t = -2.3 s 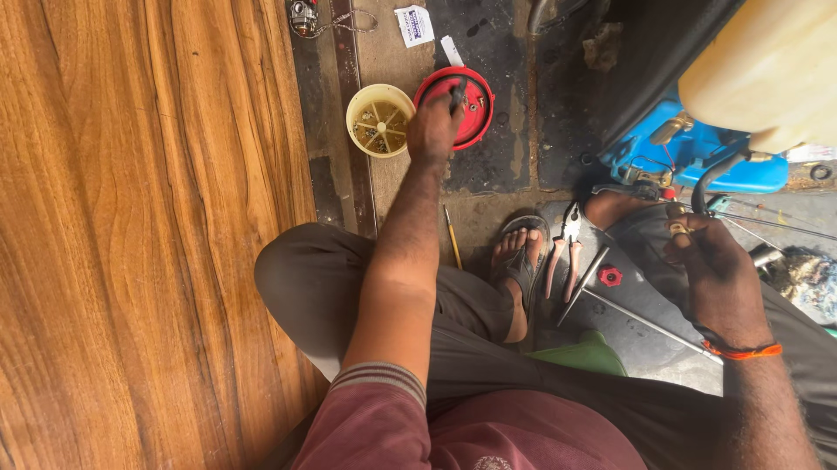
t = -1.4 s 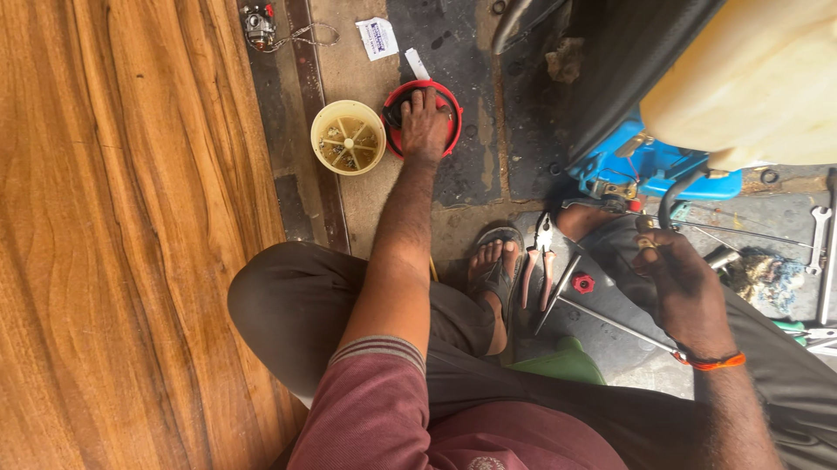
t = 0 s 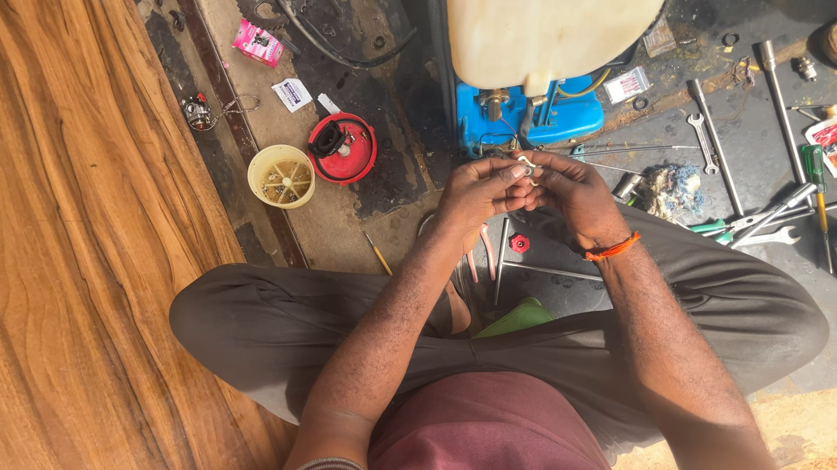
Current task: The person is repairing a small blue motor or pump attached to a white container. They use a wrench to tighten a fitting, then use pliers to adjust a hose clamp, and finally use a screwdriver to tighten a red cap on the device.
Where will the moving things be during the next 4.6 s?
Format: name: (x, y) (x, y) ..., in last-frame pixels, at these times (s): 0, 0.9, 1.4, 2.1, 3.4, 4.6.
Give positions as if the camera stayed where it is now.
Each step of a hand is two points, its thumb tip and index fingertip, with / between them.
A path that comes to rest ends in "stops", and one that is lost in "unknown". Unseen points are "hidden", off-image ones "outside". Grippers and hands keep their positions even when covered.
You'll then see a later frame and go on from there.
small metal flange bracket: (526, 164) (525, 173) (523, 164) (521, 147) hidden hidden
dark hose with brass fitting: (524, 140) (525, 140) (526, 133) (523, 120) (526, 93) (531, 93)
left hand: (516, 168)/(524, 173) (521, 174)/(517, 175) (516, 168)/(518, 162) (505, 161)/(518, 151) (498, 115)/(499, 102) (502, 84)/(520, 90)
right hand: (540, 173)/(520, 160) (549, 177)/(519, 164) (529, 174)/(517, 158) (512, 164)/(532, 120) (526, 104)/(518, 103) (503, 98)/(510, 73)

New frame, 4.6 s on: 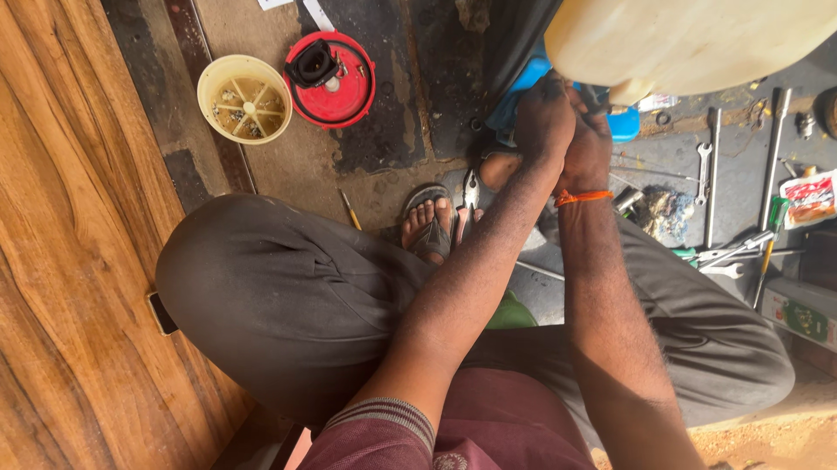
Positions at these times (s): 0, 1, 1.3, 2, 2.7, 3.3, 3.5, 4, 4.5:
left hand: (557, 74)/(568, 84) (560, 80)/(577, 101) (560, 84)/(570, 91) (561, 90)/(558, 76) (567, 93)/(559, 100) (570, 91)/(566, 94) (572, 91)/(570, 99) (578, 102)/(569, 94) (556, 76)/(570, 99)
right hand: (564, 96)/(578, 69) (553, 100)/(561, 82) (551, 97)/(559, 81) (555, 96)/(554, 78) (536, 105)/(543, 91) (542, 95)/(550, 81) (546, 95)/(555, 83) (566, 90)/(559, 77) (558, 80)/(559, 85)

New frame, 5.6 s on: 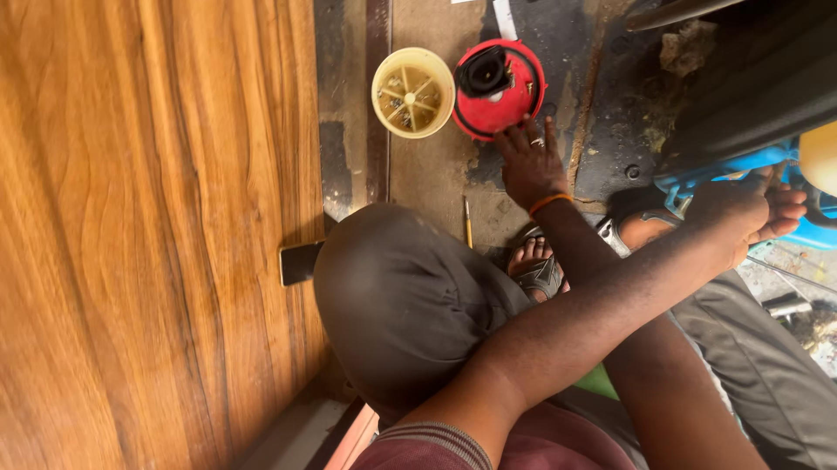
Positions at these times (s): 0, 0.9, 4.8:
red round plastic lid: (500, 90) (550, 187) (540, 202)
black molded intake part: (483, 72) (532, 164) (532, 181)
left hand: (780, 160)/(798, 179) (764, 164)/(784, 190) unknown
right hand: (493, 156)/(484, 104) (568, 179)/(567, 155) unknown

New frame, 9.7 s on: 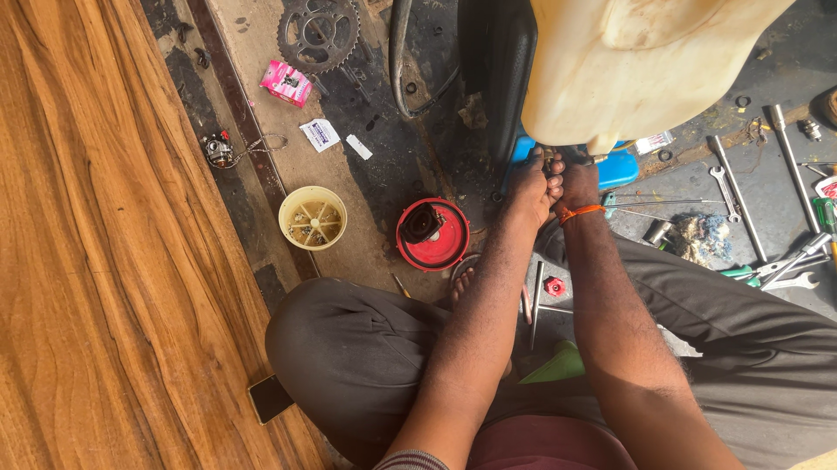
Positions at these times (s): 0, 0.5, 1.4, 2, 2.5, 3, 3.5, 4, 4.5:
left hand: (538, 145)/(558, 157) (537, 147)/(557, 158) (450, 204)/(444, 206) (436, 215)/(421, 206) (510, 190)/(509, 185) (534, 143)/(543, 148) (528, 128)/(538, 134) stops
right hand: (560, 126)/(559, 132) (556, 132)/(556, 141) (612, 248)/(622, 227) (614, 248)/(624, 231) (611, 251)/(619, 229) (620, 255)/(628, 233) stops

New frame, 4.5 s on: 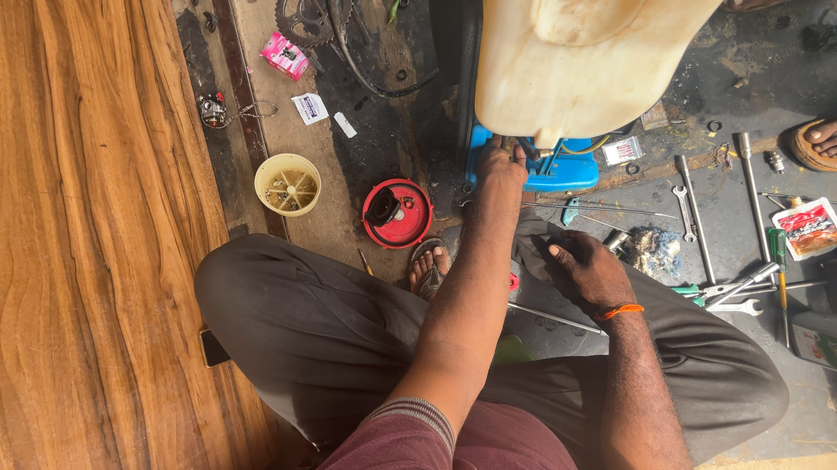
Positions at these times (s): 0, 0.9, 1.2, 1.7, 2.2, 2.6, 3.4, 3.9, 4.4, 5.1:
T-handle socket wrench: (558, 320) (558, 320) (558, 320) (558, 320) (558, 320) (558, 320) (562, 322) (571, 325) (581, 298) (598, 286)
sprayer with white tank and blue base: (566, 76) (566, 76) (566, 76) (566, 76) (566, 76) (566, 76) (566, 76) (543, 112) (568, 92) (567, 102)
left hand: (494, 120)/(501, 128) (495, 119)/(503, 129) (492, 123)/(500, 131) (494, 119)/(501, 125) (500, 117)/(504, 127) (495, 122)/(503, 130) (465, 146)/(441, 153) (493, 124)/(455, 105) (540, 124)/(491, 107) (576, 211)/(594, 223)
right hand: (552, 250)/(567, 236) (551, 250)/(566, 236) (552, 250)/(565, 236) (554, 250)/(568, 237) (555, 250)/(567, 237) (554, 250)/(569, 237) (473, 297)/(484, 292) (496, 300)/(502, 301) (556, 276)/(525, 285) (599, 333)/(587, 304)

